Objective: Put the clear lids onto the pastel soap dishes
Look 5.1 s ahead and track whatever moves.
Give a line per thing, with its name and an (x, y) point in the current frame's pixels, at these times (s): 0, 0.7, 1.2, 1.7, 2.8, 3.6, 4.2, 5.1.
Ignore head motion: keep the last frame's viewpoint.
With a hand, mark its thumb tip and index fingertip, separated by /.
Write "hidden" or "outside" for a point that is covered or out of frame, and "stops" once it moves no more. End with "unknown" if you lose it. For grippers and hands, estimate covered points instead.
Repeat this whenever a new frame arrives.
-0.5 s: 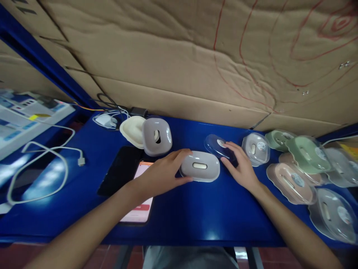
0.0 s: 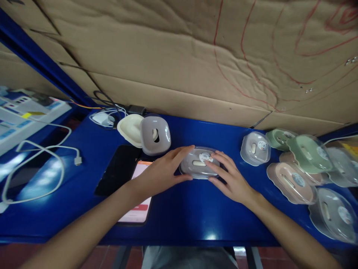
gray slotted soap dish: (199, 164) (206, 162) (232, 137) stops
clear lid with sticker: (201, 160) (206, 158) (233, 134) stops
gray slotted soap dish: (156, 135) (156, 135) (177, 140) (201, 153) (207, 152) (198, 162) (199, 156) (198, 156)
cream drip tray: (130, 129) (130, 129) (130, 129) (136, 127) (199, 172) hidden hidden hidden
clear lid with sticker: hidden hidden (150, 125) (150, 125) (150, 125) (150, 125) (143, 128) (199, 155)
left hand: (191, 177)/(195, 147) (190, 165)/(189, 148) (178, 156)/(187, 154) (159, 141)/(160, 134) (187, 173)/(202, 162) (182, 160)/(185, 149) (151, 137)/(147, 120) (187, 163)/(195, 157)
right hand: (211, 178)/(206, 162) (213, 173)/(207, 157) (216, 167)/(211, 152) (212, 170)/(204, 161) (215, 172)/(209, 162) (208, 182)/(198, 173) (214, 173)/(205, 163) (214, 170)/(212, 154)

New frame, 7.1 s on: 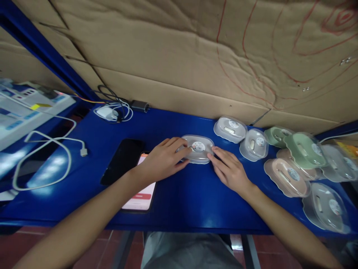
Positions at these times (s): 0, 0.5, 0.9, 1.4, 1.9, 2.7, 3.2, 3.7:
gray slotted soap dish: (230, 130) (231, 129) (223, 139) (213, 142) (214, 133) (187, 117) stops
clear lid with sticker: (232, 127) (232, 127) (223, 135) (220, 124) (213, 126) stops
gray slotted soap dish: (197, 150) (195, 153) (178, 138) (173, 140) (177, 135) (161, 139) (159, 136) (167, 134)
clear lid with sticker: (197, 147) (194, 149) (177, 133) (163, 118) (143, 124) stops
gray slotted soap dish: (255, 146) (255, 146) (255, 146) (255, 146) (255, 146) (234, 151) (234, 142) (256, 152)
clear lid with sticker: (256, 143) (256, 143) (256, 143) (256, 143) (256, 143) (232, 136) hidden hidden
clear lid with sticker: (308, 147) (308, 147) (308, 147) (308, 147) (308, 147) (308, 147) (308, 147) (302, 144)
left hand: (189, 158)/(191, 153) (186, 161)/(187, 154) (174, 146)/(171, 136) (166, 130)/(165, 125) (176, 140)/(178, 136) (185, 154)/(191, 150) (179, 144)/(180, 139) (180, 145)/(181, 141)
right hand: (216, 165)/(207, 155) (234, 146)/(236, 132) (219, 152)/(219, 138) (221, 137)/(214, 129) (218, 140)/(212, 133) (229, 145)/(229, 130) (231, 146)/(230, 142) (292, 149)/(314, 142)

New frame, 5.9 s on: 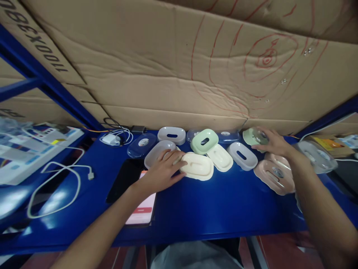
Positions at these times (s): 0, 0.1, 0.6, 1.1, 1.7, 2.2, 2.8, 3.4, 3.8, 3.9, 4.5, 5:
green slotted soap dish: (255, 136) (244, 136) (180, 145) (179, 139) (185, 131) (188, 136) stops
clear lid with sticker: (257, 134) (246, 133) (190, 128) hidden hidden hidden hidden hidden hidden hidden hidden hidden
cream drip tray: hidden hidden hidden (173, 149) (183, 144) (185, 148) stops
pink slotted soap dish: (275, 176) (275, 176) (275, 176) (275, 176) (271, 174) (243, 195) (257, 175) (221, 160) stops
clear lid with sticker: (277, 173) (277, 173) (277, 173) (277, 173) (273, 171) (260, 175) (259, 157) stops
cream drip tray: hidden hidden hidden hidden hidden hidden (244, 209) (235, 201) (239, 145) (233, 138) stops
pink slotted soap dish: (280, 160) (280, 160) (280, 160) (280, 160) (280, 160) (280, 160) (276, 161) (268, 168) (266, 157) (268, 152) stops
clear lid with sticker: hidden hidden (287, 161) (287, 161) (287, 161) (287, 161) (279, 159) (271, 150) (272, 140) stops
gray slotted soap dish: (313, 157) (313, 157) (313, 157) (313, 157) (313, 157) (313, 157) (313, 157) (313, 157) (313, 157) (313, 157) (301, 155) (233, 161)
left hand: (184, 171)/(187, 164) (184, 172)/(189, 157) (178, 158)/(169, 135) (175, 154)/(168, 134) (175, 154)/(176, 147) (257, 224)/(259, 206) (253, 197)/(253, 185) (245, 226)/(245, 215) (233, 161)/(237, 160) (228, 153)/(233, 150) (231, 201)/(236, 196) (241, 180)/(215, 145)
right hand: (252, 143)/(256, 127) (244, 144)/(250, 124) (185, 145)/(186, 120) (181, 146)/(177, 142) (261, 179)/(265, 162) (251, 184)/(248, 162) (274, 167)/(274, 156) (271, 160)/(268, 153) (264, 164)/(262, 157) (261, 161)/(258, 153) (295, 158)/(317, 146) (245, 176)/(240, 143)

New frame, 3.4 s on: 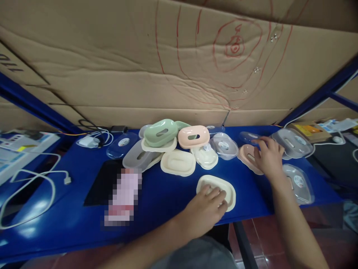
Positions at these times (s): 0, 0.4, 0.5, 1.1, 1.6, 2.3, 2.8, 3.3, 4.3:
pink slotted soap dish: (194, 137) (194, 137) (194, 137) (194, 137) (194, 137) (194, 137) (194, 137) (194, 137) (184, 185)
cream drip tray: (216, 192) (214, 137) (208, 131) stops
pink slotted soap dish: (251, 158) (248, 148) (248, 142) stops
clear lid with sticker: (252, 140) (254, 130) stops
gray slotted soap dish: (287, 144) (287, 144) (287, 144) (283, 143) (204, 153) (175, 139) (199, 125) (200, 137) (200, 137)
gray slotted soap dish: (297, 185) (297, 185) (297, 185) (297, 185) (297, 185) (297, 185) (297, 185) (286, 182) (230, 154)
cream drip tray: hidden hidden hidden hidden hidden hidden (176, 128) (183, 131) (179, 141)
left hand: (226, 215)/(226, 204) (212, 154)/(216, 153) (207, 146)/(213, 143) (210, 193)/(215, 188) (213, 172)/(190, 139) (184, 139)/(168, 124) (193, 138)/(168, 112) (185, 156)/(192, 146) (201, 201)/(199, 193)
right hand: (253, 150)/(251, 144) (245, 154)/(245, 148) (242, 152)/(241, 144) (277, 146)/(298, 133) (219, 167)/(214, 136) (201, 135)/(200, 118) (206, 132)/(202, 127) (276, 172)/(291, 165) (228, 163)/(230, 153)

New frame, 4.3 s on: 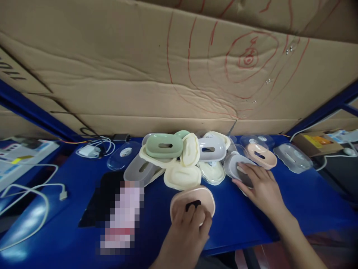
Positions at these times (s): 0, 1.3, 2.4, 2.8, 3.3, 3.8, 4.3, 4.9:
pink slotted soap dish: (192, 205) (181, 137) stops
gray slotted soap dish: (242, 169) (219, 136) stops
gray slotted soap dish: (293, 158) (302, 163) (176, 156) (201, 122) stops
cream drip tray: hidden hidden (167, 169) (156, 131) (146, 131) (138, 135) stops
left hand: (210, 222)/(208, 212) (255, 230)/(254, 199) (185, 170)/(167, 144) (164, 139)/(156, 129) (132, 138)/(135, 142) (132, 148)/(132, 149) (175, 185)/(179, 180) (183, 193)/(183, 197)
right hand: (238, 177)/(240, 166) (294, 167)/(307, 157) (186, 167)/(180, 171) (207, 131)/(202, 124) (209, 149)/(201, 142) (205, 194)/(199, 192) (195, 207)/(188, 201) (200, 193)/(194, 193)

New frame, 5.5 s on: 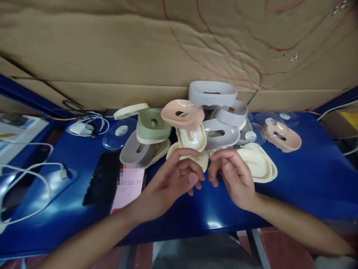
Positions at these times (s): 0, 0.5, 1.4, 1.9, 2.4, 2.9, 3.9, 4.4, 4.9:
cream drip tray: hidden hidden hidden (176, 154) (183, 164) (184, 165) (187, 175) stops
cream drip tray: (187, 156) (187, 156) (187, 160) (188, 175) (183, 201) (186, 198) (177, 196) (190, 186) hidden
gray slotted soap dish: (220, 134) (220, 134) (220, 134) (220, 134) (220, 134) (220, 134) (219, 137) (207, 162) (187, 190)
left hand: (193, 178)/(199, 160) (190, 201)/(200, 177) (171, 171)/(175, 164) (171, 178)/(165, 175) (171, 175)/(178, 174) (175, 180)/(182, 173) (177, 218)/(178, 201) (187, 204)/(188, 184) (178, 209)/(183, 196)
right hand: (224, 167)/(212, 161) (214, 207)/(201, 188) (193, 179)/(189, 168) (196, 195)/(193, 190) (188, 221)/(195, 221) (193, 208)/(190, 200) (218, 164)/(210, 150) (217, 181)/(208, 177) (190, 216)/(184, 207)

